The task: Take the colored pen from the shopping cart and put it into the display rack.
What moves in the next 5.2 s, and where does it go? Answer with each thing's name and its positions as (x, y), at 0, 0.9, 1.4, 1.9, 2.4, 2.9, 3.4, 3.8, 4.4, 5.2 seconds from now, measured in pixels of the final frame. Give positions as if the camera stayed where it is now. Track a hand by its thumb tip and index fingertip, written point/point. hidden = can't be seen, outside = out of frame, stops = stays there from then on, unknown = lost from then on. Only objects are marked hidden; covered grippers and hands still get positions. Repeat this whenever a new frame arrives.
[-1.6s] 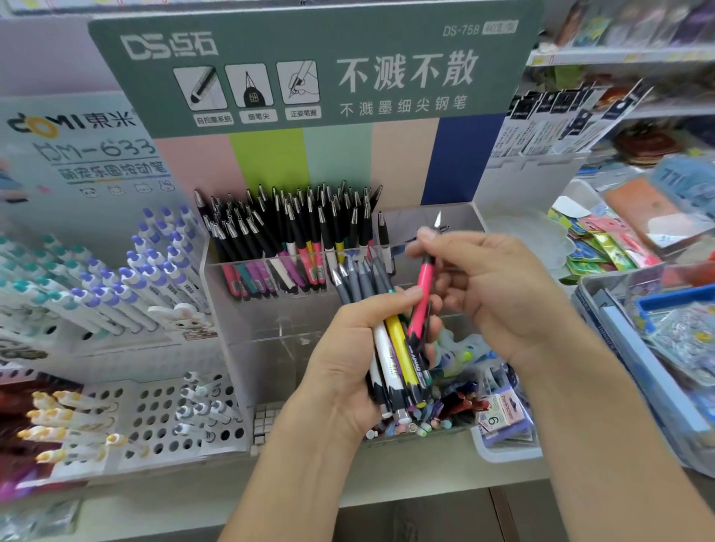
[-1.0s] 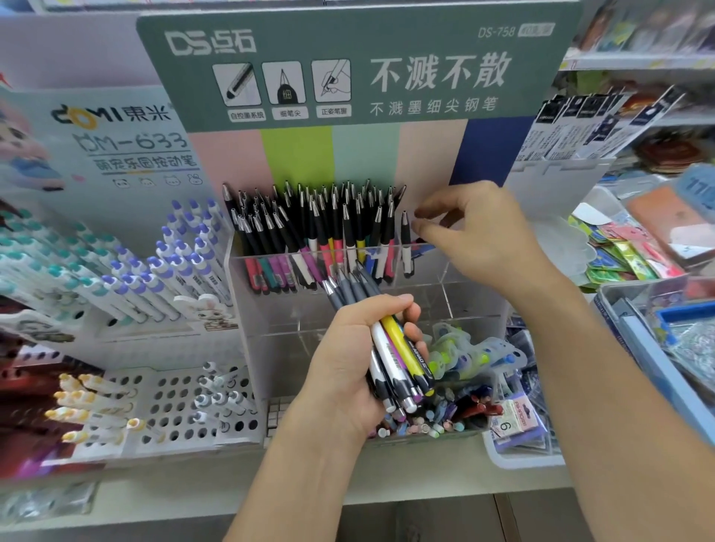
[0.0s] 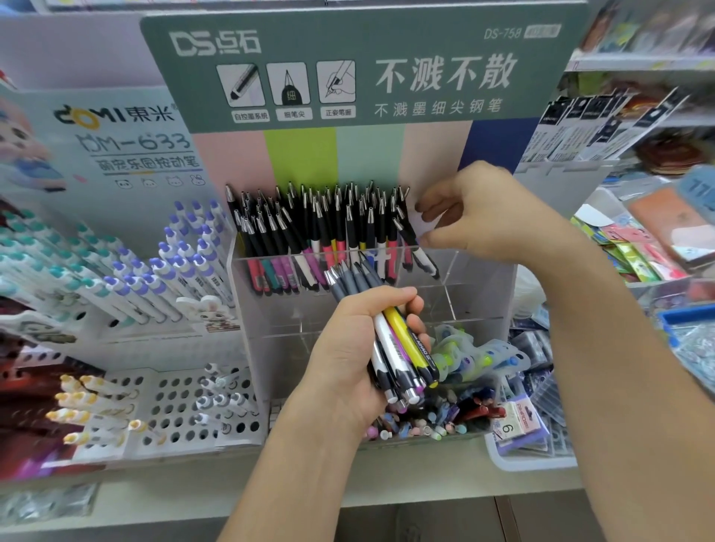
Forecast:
bunch of colored pens: (384, 333) (387, 334) (393, 327) (416, 318) (424, 332) (392, 328) (372, 327) (371, 336) (361, 328) (396, 327)
teal pen with black grip: hidden (465, 206) (418, 231) hidden hidden hidden hidden hidden hidden hidden
yellow pen with black grip: (397, 322) (403, 324) (407, 315) (433, 310) (445, 328) (455, 205) (422, 247) stops
white pen with black grip: hidden hidden hidden hidden hidden hidden (386, 341) (384, 341) (502, 194) hidden
purple pen with black grip: hidden hidden hidden hidden hidden hidden hidden hidden (371, 328) (406, 329)
left hand: (426, 298)/(427, 307) (430, 296)/(437, 300) (430, 285)/(422, 300) (453, 282)/(453, 292) (473, 302)/(472, 314) (436, 288)/(421, 303) (413, 282)/(405, 300) (418, 314)/(411, 307) (393, 278)/(388, 296) (436, 294)/(429, 309)
right hand: (431, 234)/(418, 209) (485, 172)/(481, 188) (415, 215)/(415, 220) (433, 220)/(446, 265) (434, 280)/(448, 299) (479, 172)/(476, 172) (444, 212)/(438, 196) (367, 284)/(376, 301) (552, 175)/(548, 177) (441, 230)/(446, 260)

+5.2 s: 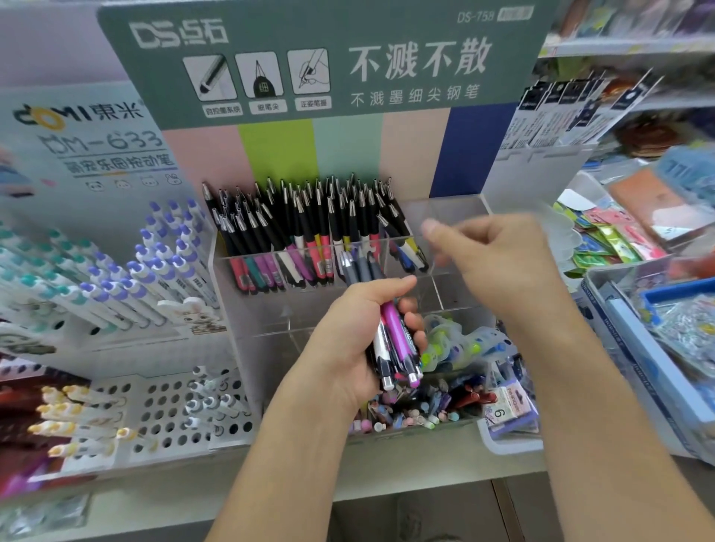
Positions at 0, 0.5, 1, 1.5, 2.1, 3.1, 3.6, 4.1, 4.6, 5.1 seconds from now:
bunch of colored pens: (382, 320) (397, 332) (363, 312) (370, 309) (382, 307) (365, 317) (374, 311) (396, 309) (381, 309) (365, 308)
purple pen with black grip: (392, 321) (412, 337) (445, 194) (431, 183) (400, 218) hidden hidden hidden hidden hidden
teal pen with black grip: hidden hidden hidden hidden hidden (437, 176) (404, 218) (408, 217) (408, 217) hidden
white pen with black grip: hidden hidden hidden hidden hidden (385, 318) (394, 308) (419, 306) (445, 180) (407, 222)
purple pen with black grip: hidden hidden hidden hidden hidden hidden hidden hidden (397, 296) (385, 289)
left hand: (421, 284)/(415, 299) (447, 309)/(431, 309) (398, 263)/(393, 278) (405, 270)/(395, 282) (418, 268)/(414, 276) (394, 281)/(395, 277) (400, 269)/(411, 285) (428, 263)/(440, 280) (407, 257)/(413, 270) (383, 246)/(399, 272)
right hand: (423, 220)/(430, 250) (407, 289)/(415, 304) (487, 172)/(480, 176) (447, 150)/(447, 146) (422, 184)/(417, 181) (449, 150)/(446, 150) (413, 198)/(404, 196) (414, 255)/(417, 275) (461, 153)/(455, 152) (410, 205)/(409, 199)

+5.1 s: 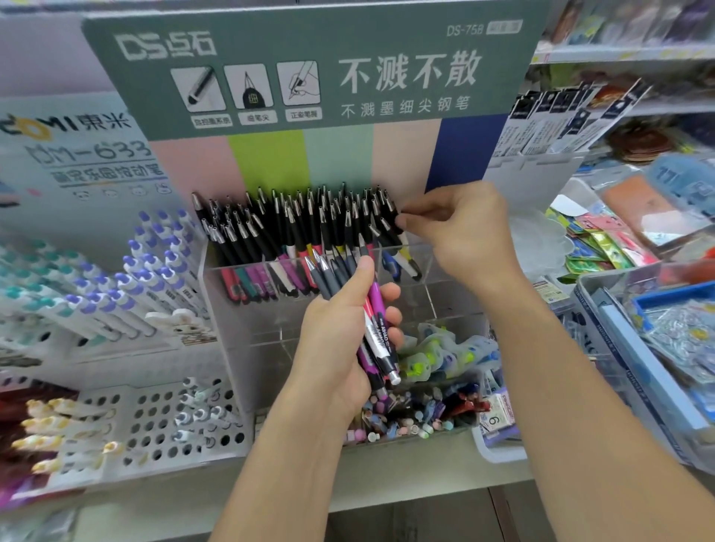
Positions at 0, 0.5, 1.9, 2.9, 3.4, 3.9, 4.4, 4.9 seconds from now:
bunch of colored pens: (357, 318) (387, 321) (372, 318) (359, 338) (371, 340) (366, 354) (353, 346) (375, 335)
purple pen with black grip: (377, 300) (412, 313) (404, 234) hidden hidden hidden hidden hidden
pink pen with black grip: (369, 311) (399, 315) (394, 294) (407, 238) (409, 246) (409, 246) hidden hidden
blue pen with black grip: hidden hidden (382, 305) (364, 315) (385, 309) (441, 254) (409, 226) (415, 219)
white pen with black grip: hidden hidden (383, 327) (369, 347) (381, 344) (376, 351) (363, 345) (390, 327)
purple pen with black grip: hidden hidden hidden (363, 361) (374, 368) (368, 368) (355, 356) (384, 342)
left hand: (374, 256)/(391, 282) (417, 264)/(435, 295) (394, 263)/(416, 283) (371, 284)/(370, 290) (390, 277)/(408, 282) (370, 292)/(396, 296) (362, 297)/(363, 301) (399, 267)/(409, 278)
right hand: (402, 214)/(401, 208) (402, 263)/(408, 287) (411, 214)/(414, 245) (399, 212)/(399, 204) (399, 260)/(394, 290) (460, 217)/(455, 224) (408, 203)/(404, 197) (397, 252)/(395, 281)

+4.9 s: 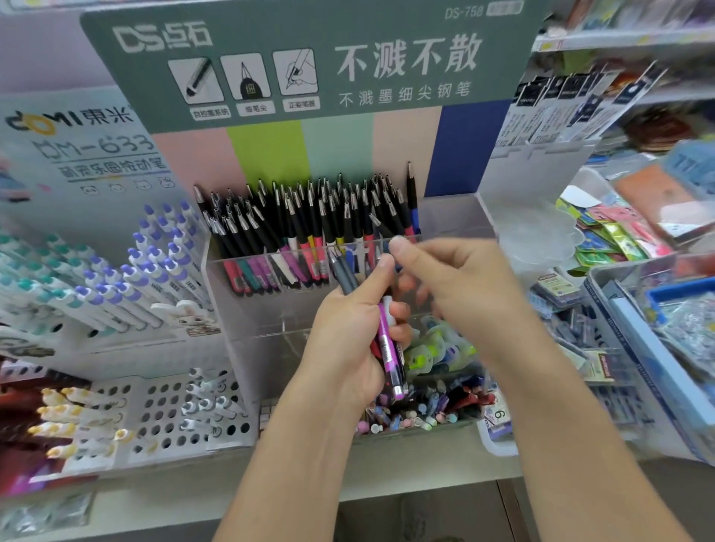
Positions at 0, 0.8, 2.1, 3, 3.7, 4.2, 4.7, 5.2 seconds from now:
bunch of colored pens: (374, 326) (355, 325) (396, 334) (361, 308) (385, 298) hidden hidden hidden
white pen with black grip: (389, 318) (475, 185) (419, 228) hidden hidden hidden hidden hidden
purple pen with black grip: (383, 333) (366, 331) (413, 327) (416, 225) (423, 222) stops
pink pen with black grip: hidden (351, 340) (387, 341) (361, 310) (428, 295) (428, 191) (415, 220) (419, 217)
teal pen with black grip: hidden hidden hidden (367, 292) (384, 298) (352, 297) (352, 279) (421, 280)
left hand: (397, 258)/(408, 269) (340, 263)/(362, 276) (422, 287)/(448, 302) (351, 252)/(379, 270) (400, 259)/(417, 287) (343, 269)/(364, 278) (348, 255)/(384, 260) (415, 260)/(424, 261)
right hand: (395, 242)/(393, 272) (515, 142)/(507, 154) (411, 272)/(406, 285) (411, 193)/(412, 185) (453, 253)/(447, 257) (446, 149)/(443, 142) (413, 193)/(416, 179) (450, 240)/(432, 240)

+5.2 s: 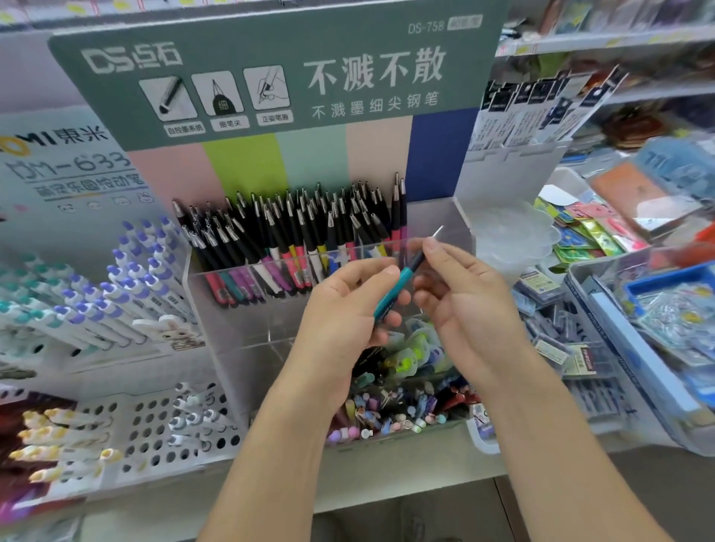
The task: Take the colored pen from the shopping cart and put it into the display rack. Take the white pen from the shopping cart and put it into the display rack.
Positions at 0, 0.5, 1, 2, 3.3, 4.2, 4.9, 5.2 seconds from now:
teal pen with black grip: (400, 285) (429, 190) (390, 235) hidden hidden hidden hidden hidden
left hand: (393, 266)/(402, 266) (356, 235)/(373, 224) (336, 225)/(357, 219) outside outside outside outside outside
right hand: (426, 245)/(409, 246) (455, 161)/(441, 166) (388, 211)/(379, 199) outside outside outside outside outside

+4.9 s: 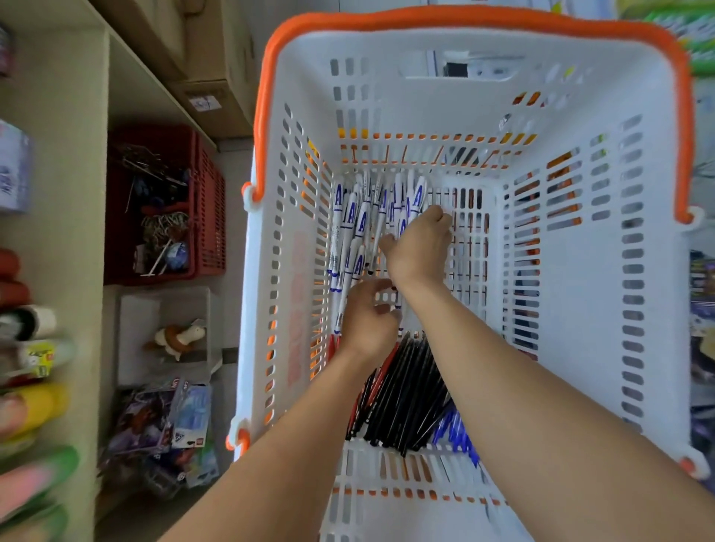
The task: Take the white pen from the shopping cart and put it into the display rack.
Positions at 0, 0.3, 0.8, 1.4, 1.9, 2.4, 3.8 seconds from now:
bunch of white pens: (404, 235) (421, 240) (413, 308) (444, 369) (412, 405) (406, 416) (422, 388)
white pen with blue clip: hidden (386, 236) (370, 277) (397, 336) hidden hidden hidden
left hand: (393, 312)/(394, 280) (394, 307)/(393, 282) (373, 284)/(392, 285) (395, 371)/(403, 358) (376, 447)/(394, 412) (448, 307)/(441, 321) (414, 502)/(404, 414)
right hand: (392, 232)/(425, 214) (403, 223)/(424, 220) (391, 301)/(387, 285) (409, 350)/(419, 352) (371, 403)/(385, 383) (382, 405)/(384, 411) (396, 372)/(403, 358)

